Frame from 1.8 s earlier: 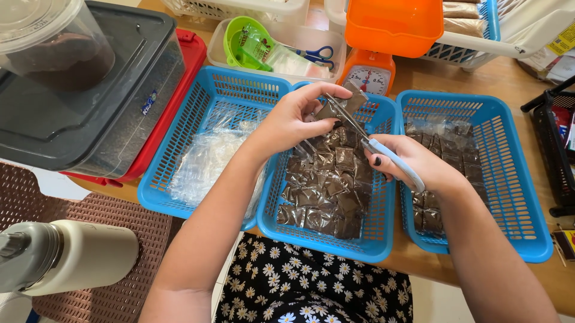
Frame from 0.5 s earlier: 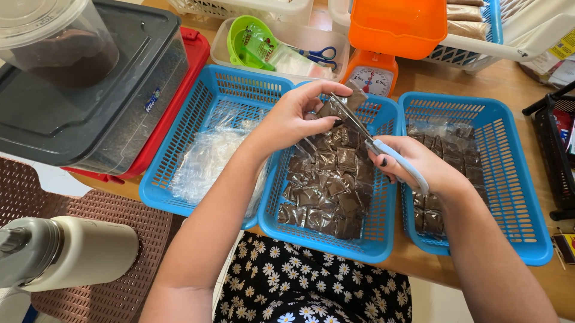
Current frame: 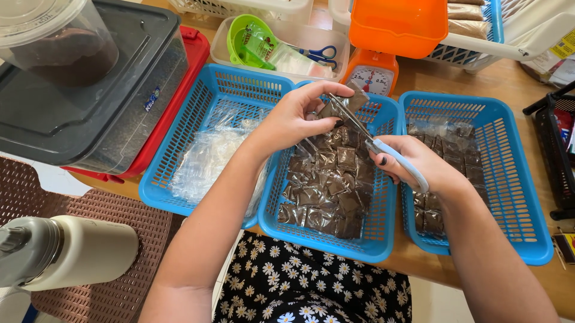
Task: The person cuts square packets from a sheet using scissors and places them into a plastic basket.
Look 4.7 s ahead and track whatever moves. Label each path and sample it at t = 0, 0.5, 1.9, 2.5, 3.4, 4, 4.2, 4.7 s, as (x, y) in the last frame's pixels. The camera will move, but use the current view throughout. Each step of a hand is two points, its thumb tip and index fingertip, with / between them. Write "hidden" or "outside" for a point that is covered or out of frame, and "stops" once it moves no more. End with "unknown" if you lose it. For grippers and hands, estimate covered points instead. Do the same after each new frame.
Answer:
scissors with light blue handles: (375, 144) (373, 145) (373, 146) (372, 145) (370, 145) (369, 144) (379, 137) (387, 123)
strip of brown square packets: (341, 108) (343, 109) (344, 116) (343, 116) (350, 124) (352, 125) (350, 126) (352, 134)
left hand: (336, 120)/(349, 90) (337, 125)/(351, 95) (345, 130)/(355, 102) (343, 128)/(353, 100) (352, 137)/(362, 108) (353, 138)/(365, 106) (346, 135)/(359, 102) (348, 136)/(363, 92)
right hand: (372, 155)/(383, 170) (373, 158)/(379, 171) (373, 161)/(375, 171) (371, 157)/(381, 171) (370, 155)/(372, 169) (371, 153)/(374, 169) (379, 152)/(374, 158) (370, 140)/(370, 137)

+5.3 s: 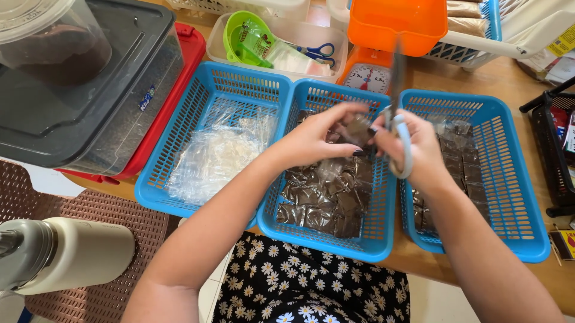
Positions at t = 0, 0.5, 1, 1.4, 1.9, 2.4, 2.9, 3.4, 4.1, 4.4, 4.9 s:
scissors with light blue handles: (394, 118) (409, 106) (397, 112) (382, 134) (378, 143) (375, 145) stops
strip of brown square packets: (350, 137) (354, 136) (346, 109) (331, 92) (333, 102) (338, 113) stops
left hand: (357, 150)/(370, 109) (353, 136)/(365, 99) (339, 118)/(355, 99) (332, 100)/(335, 76) (334, 113)/(343, 94) (336, 123)/(345, 100) (337, 124)/(347, 100) (335, 124)/(343, 100) (337, 125)/(344, 101) (336, 124)/(342, 99) (342, 128)/(350, 102)
right hand: (371, 131)/(373, 129) (383, 119)/(385, 120) (386, 120)/(379, 126) (381, 140)/(384, 159) (382, 159)/(385, 168) (373, 155)/(382, 168) stops

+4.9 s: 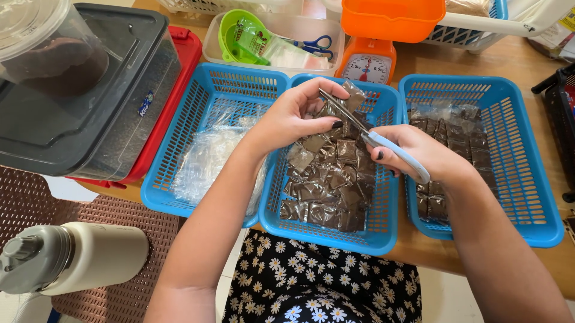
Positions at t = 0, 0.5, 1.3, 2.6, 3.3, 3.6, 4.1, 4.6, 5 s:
scissors with light blue handles: (369, 136) (369, 137) (368, 136) (398, 112) (460, 203) (469, 197) (370, 104) (412, 83) (407, 87)
strip of brown square packets: (334, 109) (337, 110) (342, 114) (343, 120) (337, 116) (335, 118) (338, 118) (356, 117) (350, 108)
left hand: (338, 123)/(345, 95) (343, 122)/(348, 92) (343, 124)/(348, 95) (345, 130)/(356, 98) (338, 119)/(349, 79) (341, 117)/(351, 86) (346, 119)/(351, 88) (350, 122)/(356, 84) (342, 112)/(351, 98)
right hand: (367, 150)/(382, 161) (368, 155)/(382, 165) (371, 154)/(372, 161) (401, 134)/(385, 135) (450, 222)/(469, 223) (458, 216)/(480, 221) (350, 127)/(361, 114) (371, 107)/(387, 101) (377, 110)/(389, 112)

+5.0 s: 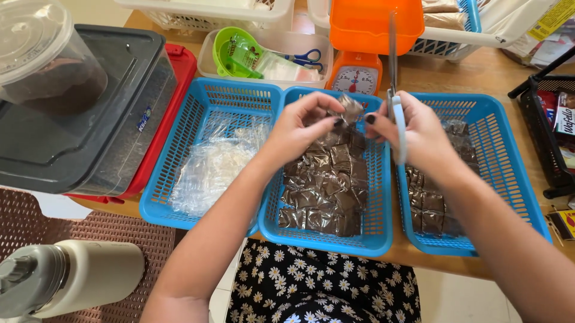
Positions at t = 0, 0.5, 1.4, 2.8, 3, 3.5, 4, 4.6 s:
scissors with light blue handles: (394, 97) (379, 145) (370, 144) (370, 145) (370, 145) stops
strip of brown square packets: (341, 118) (318, 100) (336, 111) (339, 112) (339, 112) (339, 111) (342, 114) (343, 117)
left hand: (334, 122)/(342, 108) (322, 111)/(325, 89) (336, 125)/(343, 100) (332, 126)/(339, 99) (334, 126)/(339, 98) (335, 124)/(341, 95) (338, 129)/(342, 100) (344, 131)/(346, 99)
right hand: (367, 119)/(379, 120) (383, 164)/(385, 167) (372, 160)/(381, 166) (371, 155)/(378, 167) (370, 155)/(378, 167) (369, 156)/(381, 169) (368, 158)/(378, 167) (365, 159)/(376, 167)

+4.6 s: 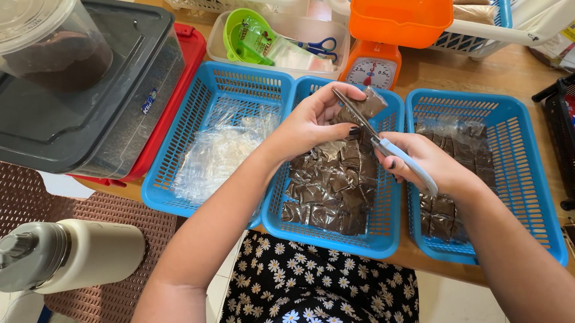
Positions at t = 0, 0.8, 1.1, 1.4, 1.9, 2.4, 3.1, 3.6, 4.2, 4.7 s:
scissors with light blue handles: (379, 143) (377, 141) (376, 141) (377, 140) (391, 122) (414, 107) (390, 136) (382, 144) stops
strip of brown square packets: (358, 111) (362, 115) (363, 116) (368, 126) (358, 137) (366, 135) (336, 86) (353, 100) (354, 100) (356, 104)
left hand: (358, 126)/(363, 92) (362, 131)/(368, 97) (363, 133)/(370, 99) (363, 140)/(377, 107) (365, 146)/(379, 103) (363, 138)/(371, 127) (337, 105)/(340, 85) (344, 120)/(355, 103) (342, 122)/(355, 103) (342, 125)/(357, 106)
right hand: (378, 157)/(388, 166) (375, 156)/(385, 166) (374, 157)/(387, 166) (375, 154)/(385, 165) (377, 138)/(375, 140) (393, 124)/(392, 126) (387, 158)/(388, 159) (377, 163)/(392, 167) stops

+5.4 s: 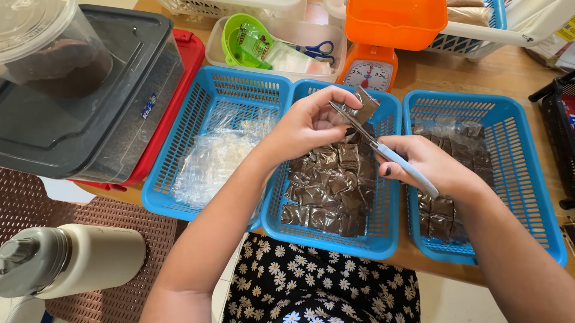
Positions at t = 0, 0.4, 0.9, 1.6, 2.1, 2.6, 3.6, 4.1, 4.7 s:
scissors with light blue handles: (378, 147) (379, 147) (377, 148) (376, 145) (451, 114) (561, 191) (554, 158) (453, 107) (415, 108)
strip of brown square packets: (357, 109) (358, 110) (361, 115) (366, 121) (342, 129) (342, 129) hidden hidden hidden
strip of brown square packets: hidden hidden hidden hidden hidden hidden (492, 204) (370, 144) (363, 141)
left hand: (345, 130)/(357, 111) (347, 128)/(356, 103) (354, 132)/(361, 104) (352, 138)/(363, 110) (322, 124)/(349, 115) (267, 147)/(265, 130) (481, 196)/(484, 195) (365, 144)/(387, 134) (363, 140)/(364, 140)
right hand: (379, 167)/(394, 170) (379, 168)/(394, 170) (371, 165)/(390, 170) (371, 164)/(386, 167) (440, 133)/(445, 145) (529, 200)/(538, 202) (523, 157)/(522, 166) (431, 122)/(418, 118) (387, 127)/(393, 115)

